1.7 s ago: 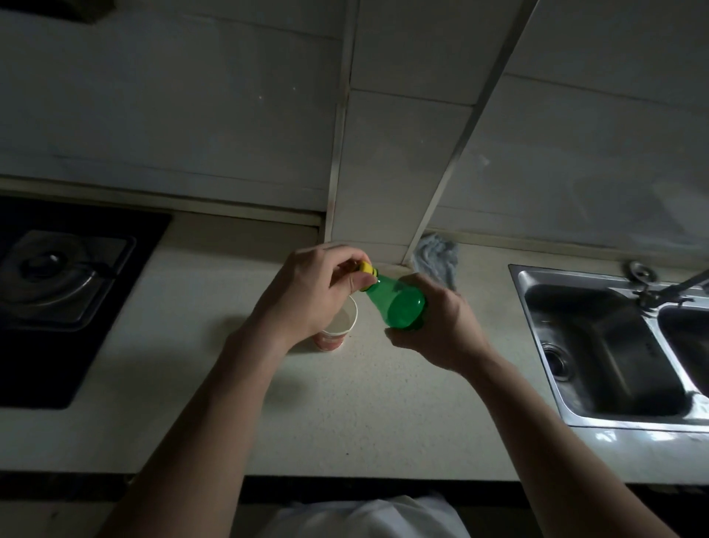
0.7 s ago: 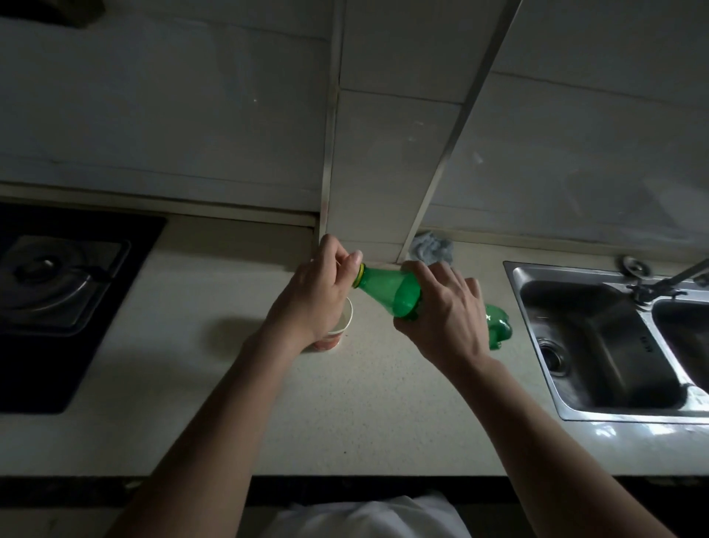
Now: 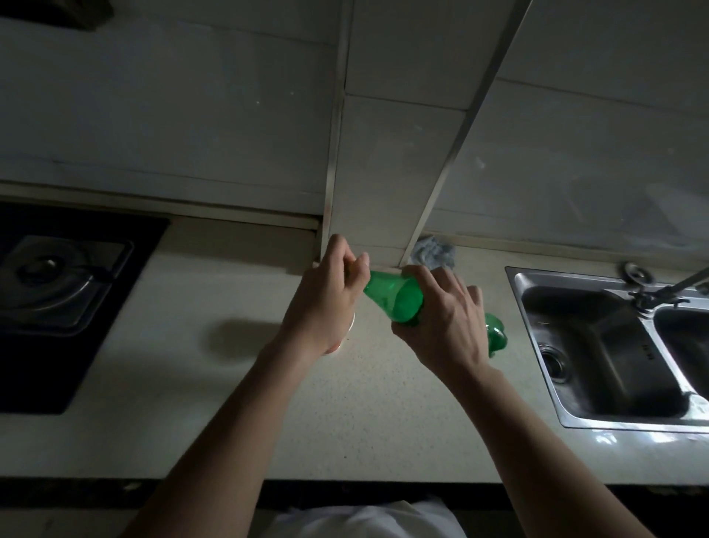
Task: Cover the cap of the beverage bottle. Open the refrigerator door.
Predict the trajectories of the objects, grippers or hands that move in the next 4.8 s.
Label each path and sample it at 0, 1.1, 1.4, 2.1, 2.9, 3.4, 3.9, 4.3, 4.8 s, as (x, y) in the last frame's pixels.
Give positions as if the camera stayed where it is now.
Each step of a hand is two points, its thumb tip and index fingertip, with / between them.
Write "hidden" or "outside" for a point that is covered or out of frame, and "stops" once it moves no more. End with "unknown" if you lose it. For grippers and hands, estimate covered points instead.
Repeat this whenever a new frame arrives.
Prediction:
green plastic soda bottle: (427, 310) (417, 337) (434, 335) (499, 313) (469, 280) (426, 305) (432, 261) (460, 260) (192, 534)
yellow bottle cap: hidden hidden hidden hidden (440, 233) (419, 207) (394, 175) (470, 126) (14, 185)
left hand: (369, 255)/(353, 272) (382, 246)/(374, 264) (414, 240)/(397, 256) (481, 223)/(449, 275) (461, 209)/(427, 267) (395, 206)/(356, 272) (418, 149)/(391, 208) (477, 175)/(420, 152) unknown
right hand: (396, 322)/(408, 271) (392, 356)/(384, 315) (407, 345)/(401, 305) (477, 329)/(462, 286) (451, 302)/(462, 249) (403, 323)/(397, 271) (399, 292)/(419, 222) (461, 268)/(443, 229) outside/(147, 442)

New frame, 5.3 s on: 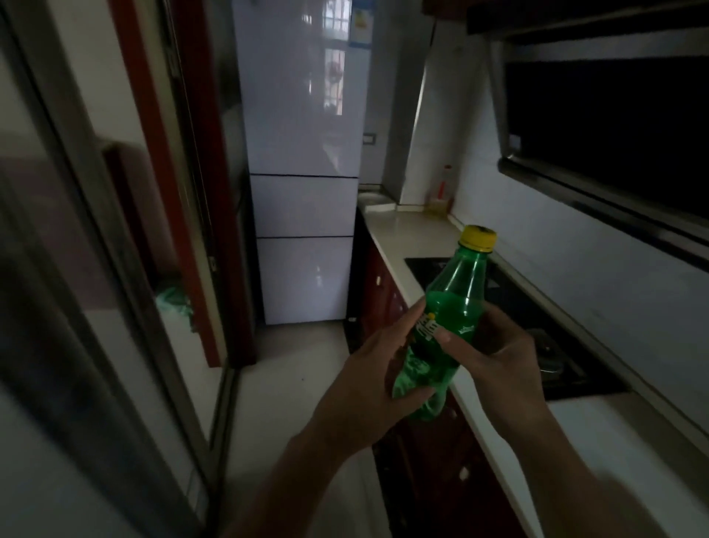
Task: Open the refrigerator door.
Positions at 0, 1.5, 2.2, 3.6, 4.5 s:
green plastic soda bottle: (443, 331) (309, 151) (306, 133) (252, 98) (244, 94)
yellow bottle cap: (477, 237) (310, 111) (305, 104) (250, 71) (238, 61)
left hand: (440, 382)/(422, 297) (312, 172)/(296, 140) (305, 151)/(296, 122) (259, 114)/(246, 87) (253, 101)/(235, 76)
right hand: (441, 333)/(446, 304) (306, 149)/(307, 143) (304, 129)/(304, 125) (252, 100)/(250, 93) (254, 105)/(245, 88)

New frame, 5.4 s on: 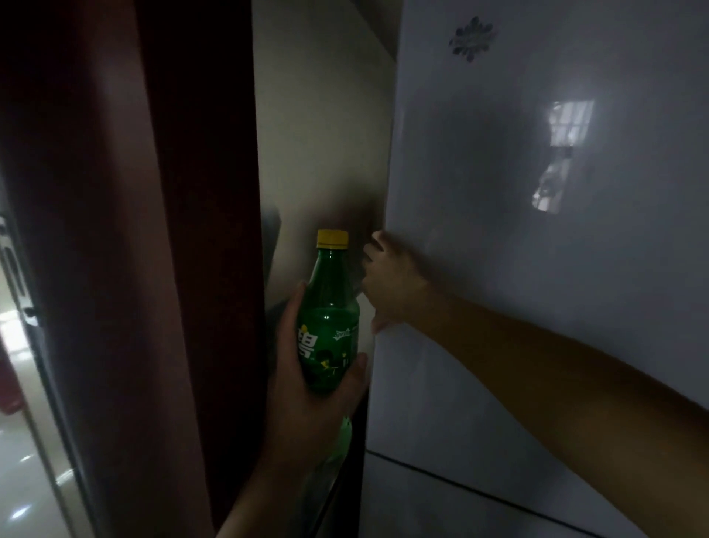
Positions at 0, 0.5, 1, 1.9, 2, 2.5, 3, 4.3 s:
green plastic soda bottle: (328, 346) (316, 365) outside hidden hidden hidden hidden hidden
yellow bottle cap: (332, 238) (325, 247) (240, 389) hidden hidden hidden hidden hidden
white upper refrigerator door: (548, 244) (595, 270) (599, 293) outside outside outside outside outside
left hand: (361, 358)/(306, 290) (360, 386)/(296, 305) outside unknown
right hand: (368, 328)/(372, 278) (374, 343)/(377, 309) (406, 507)/(388, 398) unknown

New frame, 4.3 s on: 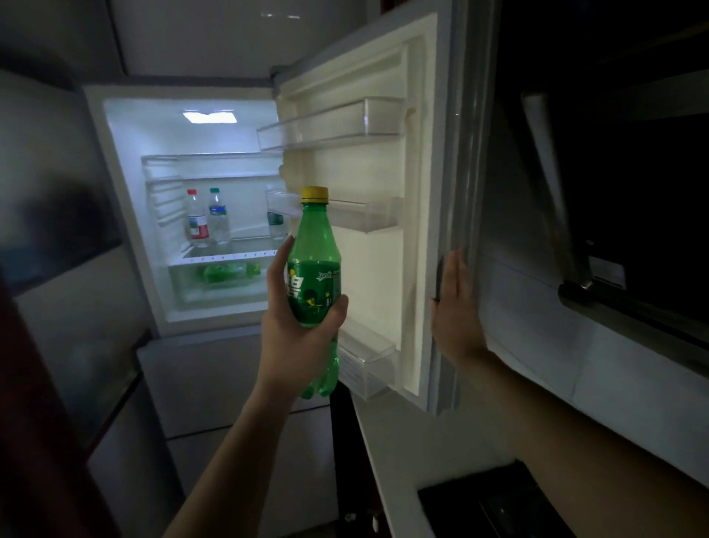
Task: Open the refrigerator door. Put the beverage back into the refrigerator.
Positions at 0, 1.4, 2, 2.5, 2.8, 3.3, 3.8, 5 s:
green plastic soda bottle: (314, 292) (131, 275) (169, 245) (203, 174) (221, 145) (236, 137) (234, 148) (266, 177)
yellow bottle cap: (315, 194) (123, 205) (158, 187) (167, 118) (169, 92) (185, 87) (184, 112) (223, 154)
white upper refrigerator door: (371, 216) (326, 204) stops
left hand: (342, 301)/(295, 241) (118, 252)/(117, 239) (148, 229)/(145, 213) (164, 165)/(170, 151) (183, 141)/(193, 128) (204, 140)/(210, 124) (208, 152)/(188, 123) (215, 157)/(210, 149)
right hand: (424, 300)/(427, 258) (143, 274)/(151, 256) (159, 245)/(163, 225) (185, 181)/(182, 158) (196, 151)/(194, 128) (212, 146)/(206, 124) (216, 153)/(208, 130) (249, 183)/(248, 164)

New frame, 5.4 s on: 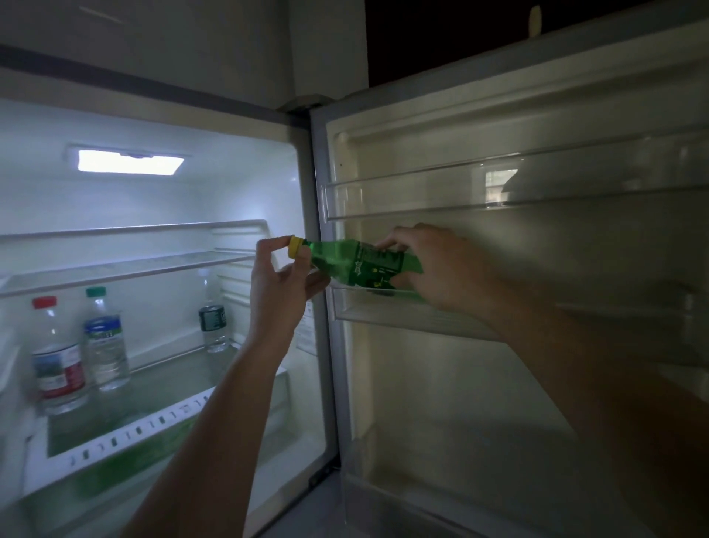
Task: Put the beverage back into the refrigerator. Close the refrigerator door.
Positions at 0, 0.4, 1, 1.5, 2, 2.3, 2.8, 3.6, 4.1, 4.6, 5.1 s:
green plastic soda bottle: (371, 265) (410, 272) (457, 288) (454, 288) (466, 290) (465, 290) (465, 290) (465, 290) (465, 290) (465, 290) hidden
yellow bottle cap: (296, 247) (332, 258) hidden hidden (365, 288) (365, 288) (365, 288) hidden hidden hidden hidden
white upper refrigerator door: (515, 294) (515, 294) (515, 294) (515, 294) (515, 294) (515, 294) (515, 294) (512, 287) (523, 287) (554, 315) (499, 406)
left hand: (306, 250)/(296, 241) (339, 264)/(336, 258) (383, 273)/(389, 268) (379, 267)/(386, 281) (374, 323)/(371, 288) (439, 370)/(421, 362) outside outside outside outside outside
right hand: (390, 285)/(375, 245) (426, 288)/(411, 250) (470, 297)/(454, 264) (484, 288)/(486, 261) (517, 274)/(513, 266) (693, 365)/(677, 338) outside outside outside outside outside

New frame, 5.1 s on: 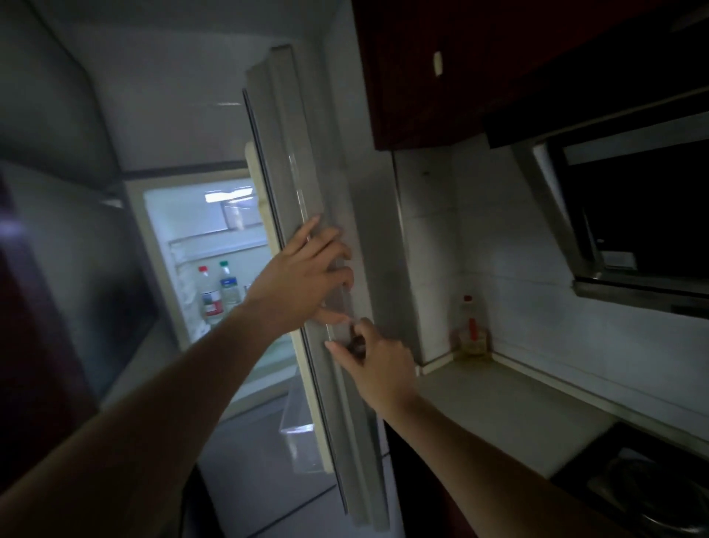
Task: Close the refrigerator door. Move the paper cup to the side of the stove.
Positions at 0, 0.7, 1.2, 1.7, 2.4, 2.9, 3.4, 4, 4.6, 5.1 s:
white upper refrigerator door: (321, 288) (286, 295) (270, 280) (259, 282) (263, 272) (257, 265) (257, 265) (257, 265) hidden hidden
left hand: (349, 313)/(336, 284) (219, 276)/(219, 220) (178, 280)/(132, 217) (164, 277)/(113, 227) (166, 276)/(119, 228) (177, 288)/(160, 280) (278, 362)/(273, 363) (385, 372)/(384, 366) outside unknown
right hand: (331, 344)/(354, 339) (216, 370)/(241, 291) (190, 363)/(194, 292) (186, 355)/(184, 300) (189, 346)/(186, 298) (187, 318)/(187, 297) (325, 345)/(329, 339) (420, 379)/(436, 368) outside unknown

